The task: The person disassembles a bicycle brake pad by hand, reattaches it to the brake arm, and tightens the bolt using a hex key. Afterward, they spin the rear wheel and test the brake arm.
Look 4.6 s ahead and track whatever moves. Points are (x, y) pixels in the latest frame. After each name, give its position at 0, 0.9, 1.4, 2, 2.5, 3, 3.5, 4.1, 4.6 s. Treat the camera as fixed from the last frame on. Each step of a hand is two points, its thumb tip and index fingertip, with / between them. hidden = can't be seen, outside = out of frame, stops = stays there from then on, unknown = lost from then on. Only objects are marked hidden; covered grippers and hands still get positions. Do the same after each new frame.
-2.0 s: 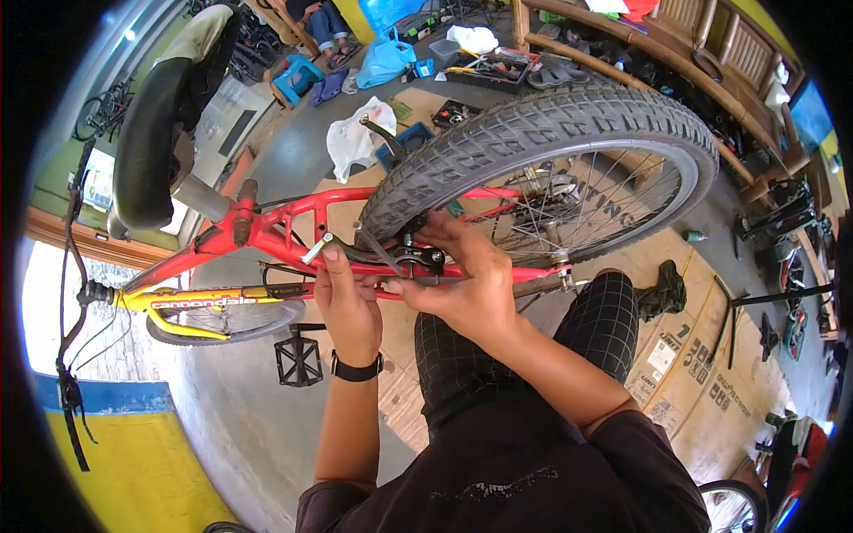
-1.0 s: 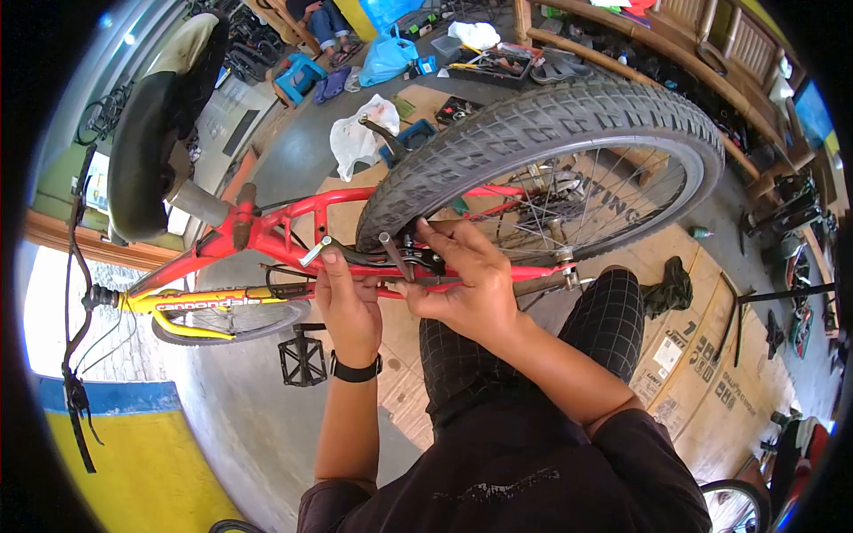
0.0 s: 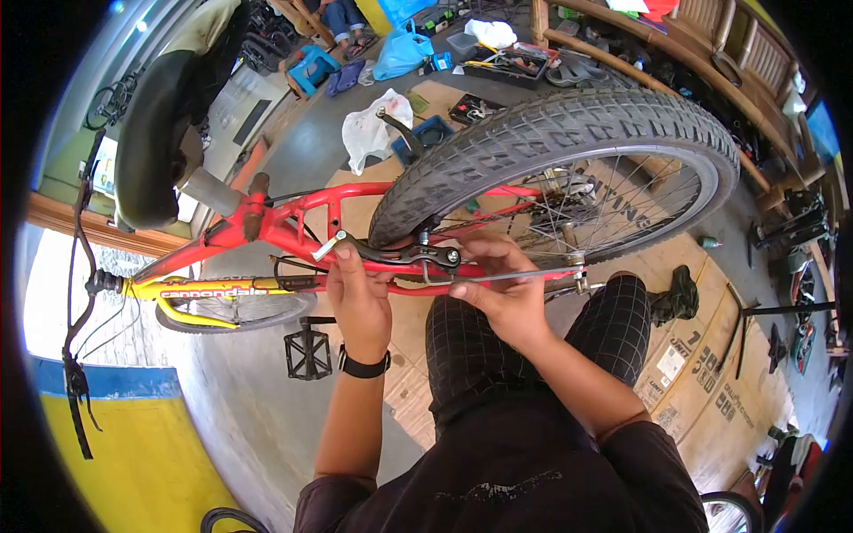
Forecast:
metal L-shaped hex key: (496, 277) (429, 255) (502, 262) (493, 288) (471, 262) (483, 254) (497, 280) (492, 274) (395, 244)
right hand: (457, 284)/(464, 247) (420, 290)/(421, 274) (439, 278)/(463, 224) (469, 300)/(465, 291) (430, 292)/(435, 282) (431, 280)/(458, 230) (462, 281)/(468, 227) (453, 292)/(461, 286) (413, 286)/(415, 274)

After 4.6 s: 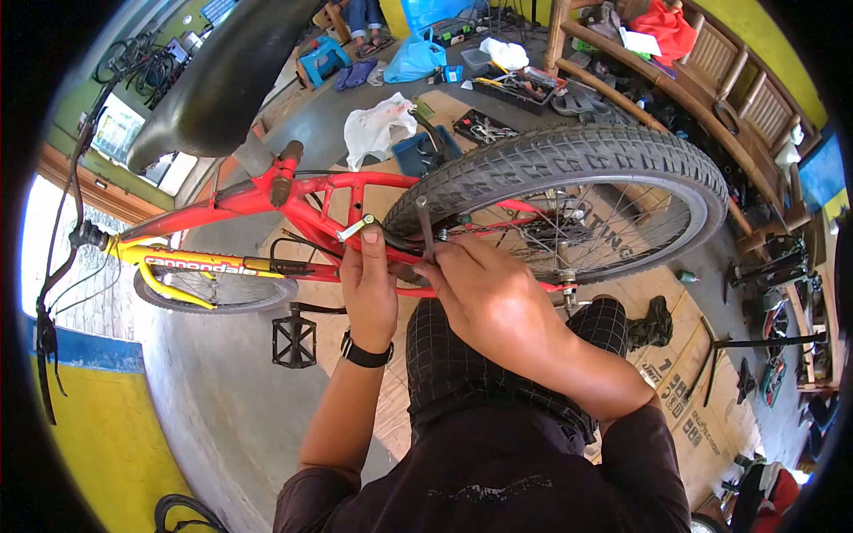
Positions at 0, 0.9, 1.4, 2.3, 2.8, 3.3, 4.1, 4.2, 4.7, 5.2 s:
metal L-shaped hex key: (426, 232) (516, 265) (511, 280) (558, 298) (602, 277) (639, 258) (582, 303) (581, 301) (585, 295) (551, 268)
left hand: (361, 233)/(382, 231) (362, 232)/(379, 233) (366, 235)/(384, 235) (378, 230)/(348, 193) (370, 238)/(344, 196) (374, 231)/(353, 192) (365, 225)/(349, 194) (365, 226)/(349, 195) (365, 223)/(348, 193) (372, 228)/(351, 191)
right hand: (437, 275)/(443, 263) (457, 272)/(494, 237) (497, 286)/(487, 279) (550, 305)/(539, 296) (658, 252)/(654, 246) (630, 258)/(631, 241) (561, 312)/(557, 303) (560, 312)/(555, 305) (576, 301)/(557, 310) (510, 293)/(521, 275)

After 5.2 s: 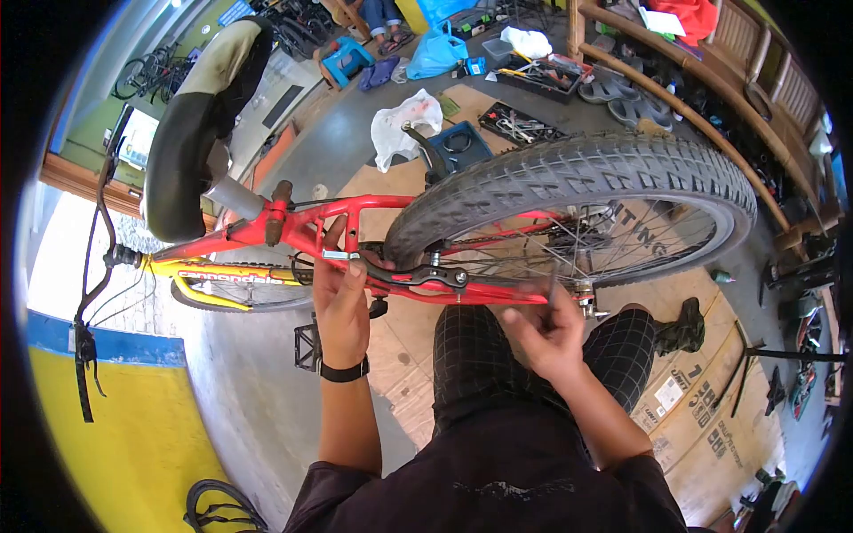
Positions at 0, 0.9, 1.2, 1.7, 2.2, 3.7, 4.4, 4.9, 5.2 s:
metal L-shaped hex key: (552, 286) (497, 256) (503, 266) (491, 266) (497, 259) (503, 270) (491, 271) stops
black V-brake arm with pad: (405, 276) (394, 295) (382, 304) (373, 292) (378, 299) (360, 304) (358, 298) stops
left hand: (356, 261)/(343, 220) (387, 313)/(349, 229) (385, 311)/(349, 229) (378, 312)/(359, 239) (394, 326)/(354, 243) (383, 323)/(344, 242) (376, 318)/(344, 236) stops
right hand: (507, 313)/(519, 294) (466, 277)/(466, 252) (478, 280)/(479, 259) (469, 280)/(478, 257) (474, 269)/(486, 250) (486, 284)/(491, 268) (476, 284)/(480, 269) (471, 282)/(478, 263) (471, 284)/(475, 262)

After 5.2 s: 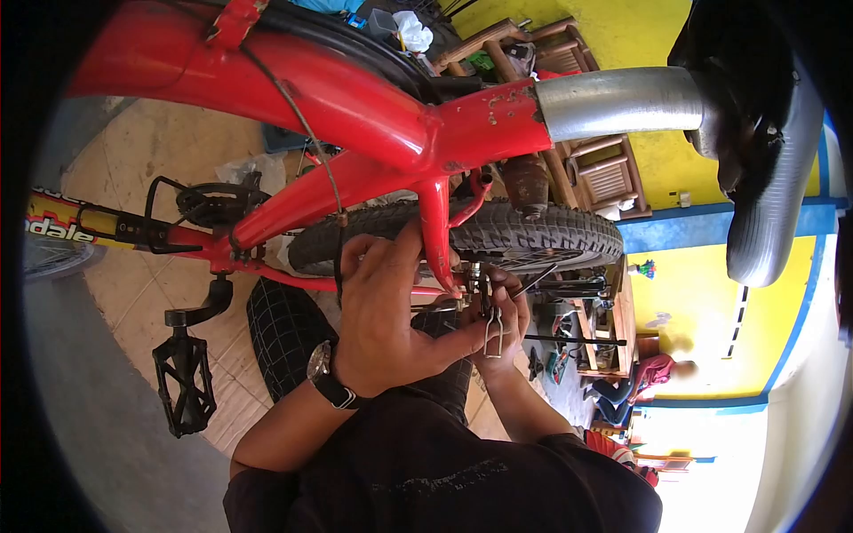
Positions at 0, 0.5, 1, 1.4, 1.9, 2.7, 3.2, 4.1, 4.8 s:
metal L-shaped hex key: (530, 282) (529, 282) (527, 281) (536, 283) (540, 321) (483, 368) (475, 356) (481, 326) (491, 321)
black V-brake arm with pad: (489, 306) (489, 306) (488, 306) (491, 305) (497, 289) (486, 292) (489, 296) (486, 303) (485, 313)
left hand: (483, 327)/(433, 209) (479, 323)/(435, 210) (485, 327)/(435, 210) (477, 318)/(443, 217) (496, 282)/(458, 194) (507, 281)/(453, 196) (505, 289)/(455, 194) (504, 304)/(450, 209) (507, 316)/(463, 202)
right hand: (502, 288)/(490, 267) (500, 288)/(489, 267) (498, 287)/(485, 265) (521, 288)/(488, 272) (531, 323)/(493, 312) (492, 336)/(456, 336) (486, 328)/(446, 317) (482, 330)/(456, 314) (491, 331)/(467, 310)

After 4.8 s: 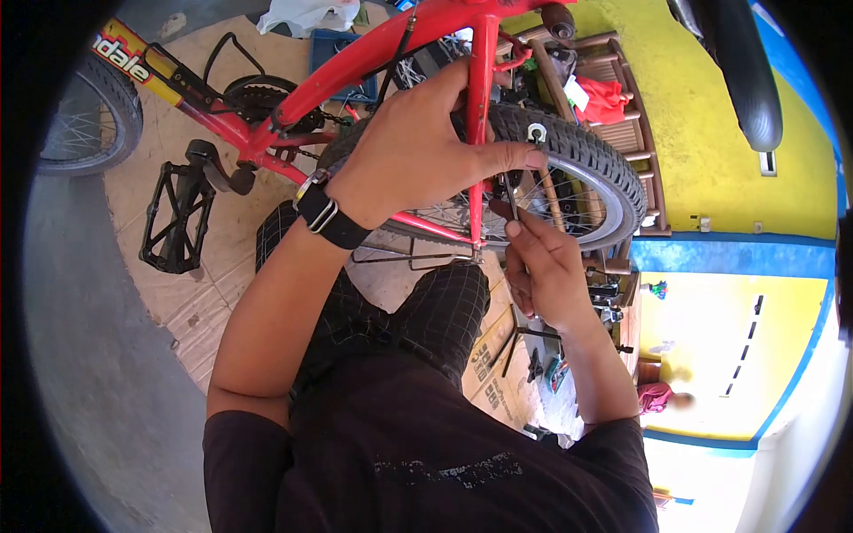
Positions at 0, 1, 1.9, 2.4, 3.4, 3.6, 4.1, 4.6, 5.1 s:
metal L-shaped hex key: (514, 220) (520, 218) (498, 278) (558, 251) (587, 182) (572, 189) (563, 191) (562, 214) (528, 258)
black V-brake arm with pad: (514, 177) (517, 177) (516, 166) (522, 156) (529, 160) (526, 161) (518, 157) (519, 160) (509, 169)
left hand: (537, 168)/(502, 78) (538, 167)/(492, 95) (541, 154)/(496, 75) (519, 126)/(502, 83) (542, 130)/(520, 84) (542, 130)/(515, 79) (524, 129)/(502, 83) (525, 131)/(502, 89) (529, 137)/(493, 94)
right hand: (514, 223)/(491, 212) (521, 226)/(496, 218) (495, 285)/(469, 285) (569, 251)/(545, 237) (571, 194)/(578, 185) (538, 193)/(558, 179) (520, 187)/(553, 173) (537, 199)/(549, 179) (512, 298)/(510, 281)

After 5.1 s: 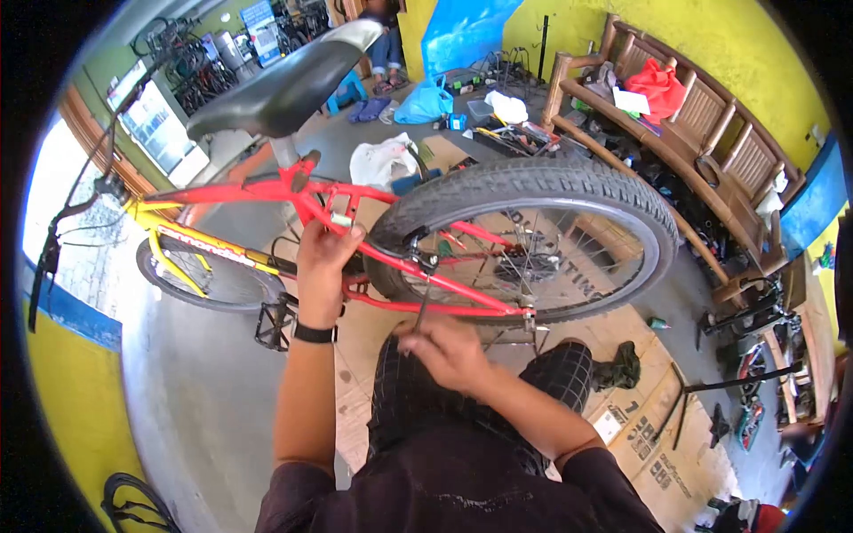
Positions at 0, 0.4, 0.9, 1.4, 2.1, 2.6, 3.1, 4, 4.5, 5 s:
metal L-shaped hex key: (422, 309) (460, 349) (507, 396) (617, 529) (581, 517) (577, 515) (576, 515) (577, 513) (588, 501) (615, 497)
black V-brake arm with pad: (388, 252) (387, 257) (394, 266) (390, 263) (392, 257) (392, 256) (395, 254) (392, 275) (392, 285) (399, 278)
left hand: (358, 232)/(344, 220) (348, 240)/(340, 231) (352, 271)/(352, 252) (349, 251)/(356, 239) (345, 235)/(357, 231) (345, 232)/(358, 231) (346, 229)/(358, 226) (332, 278)/(362, 260) (334, 296)/(388, 278) (388, 319)/(436, 326)
right hand: (407, 344)/(403, 331) (413, 388)/(411, 381) (496, 388)/(489, 394) (603, 528)/(606, 528) (592, 521)/(596, 523) (589, 520)/(593, 525) (587, 521)/(592, 526) (589, 520)/(596, 525) (601, 508)/(609, 514) (618, 498)/(620, 500)

